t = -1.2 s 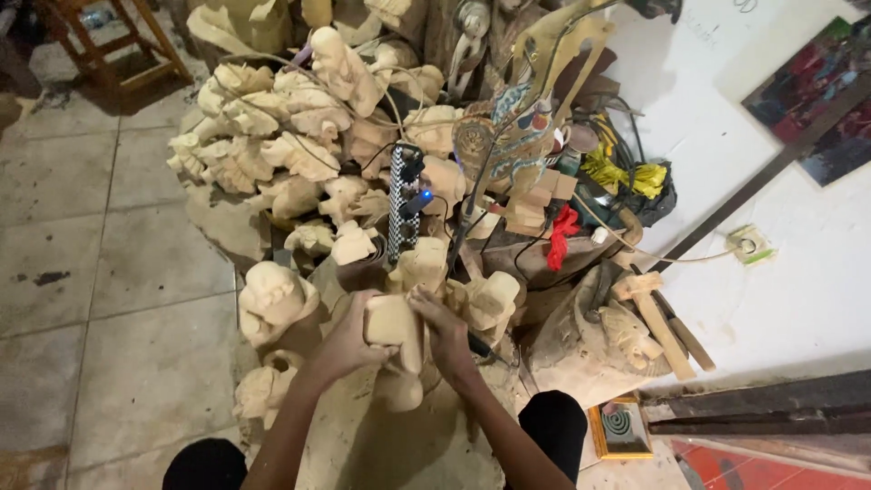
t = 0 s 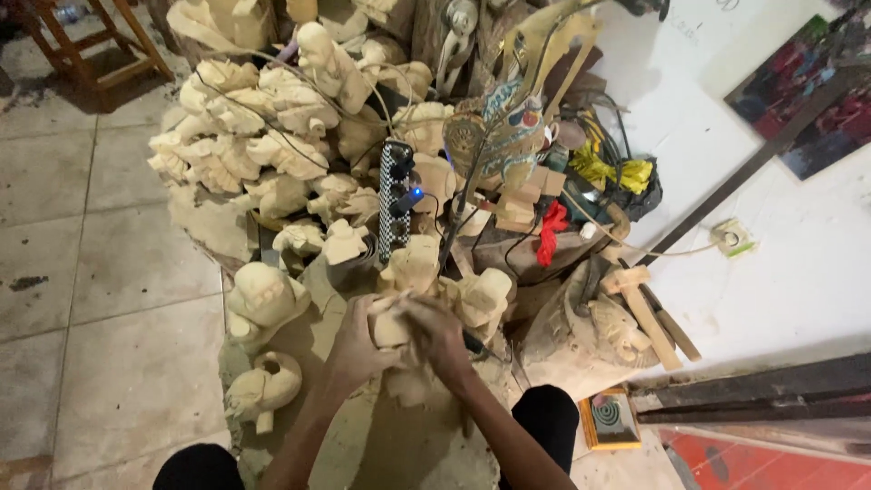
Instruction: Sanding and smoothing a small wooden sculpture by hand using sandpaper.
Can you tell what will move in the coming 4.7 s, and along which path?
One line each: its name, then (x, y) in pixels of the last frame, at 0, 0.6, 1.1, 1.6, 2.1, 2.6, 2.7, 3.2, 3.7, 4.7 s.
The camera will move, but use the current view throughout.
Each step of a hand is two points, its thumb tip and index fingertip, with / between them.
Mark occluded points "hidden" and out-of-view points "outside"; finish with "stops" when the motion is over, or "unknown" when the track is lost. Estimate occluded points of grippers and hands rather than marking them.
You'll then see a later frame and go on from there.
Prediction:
small pale wooden sculpture with flat base: (393, 340) (384, 330) (375, 324) (372, 323) (378, 331) (377, 327) (379, 330) (378, 325) (380, 326) (369, 335)
small piece of sandpaper: (400, 308) (400, 313) (392, 314) (392, 300) (382, 297) (385, 300) (385, 314) (370, 326) (375, 319) (409, 309)
left hand: (408, 353)/(380, 301) (392, 347)/(369, 295) (374, 342)/(351, 290) (375, 343)/(355, 287) (384, 353)/(365, 290) (383, 349)/(361, 295) (383, 350)/(362, 296) (383, 355)/(357, 298) (385, 358)/(360, 301) (367, 345)/(349, 286)
right hand: (401, 318)/(394, 334) (403, 335)/(391, 325) (393, 331)/(383, 320) (388, 324)/(377, 314) (385, 325)/(372, 311) (391, 324)/(377, 313) (389, 335)/(377, 320) (382, 347)/(372, 334) (379, 348)/(372, 331) (408, 304)/(399, 288)

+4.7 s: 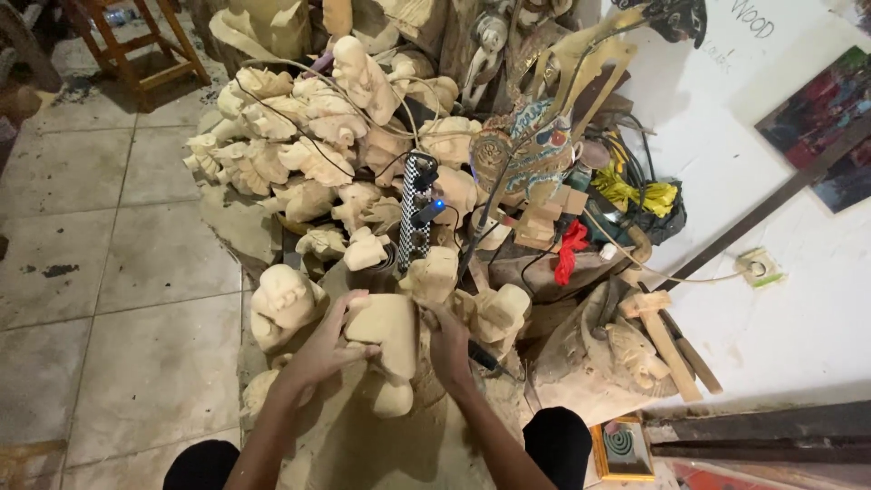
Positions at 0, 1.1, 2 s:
small piece of sandpaper: (426, 317) (408, 328) (396, 328)
right hand: (425, 312)/(418, 295) (398, 334)/(396, 317) (400, 359)/(392, 337)

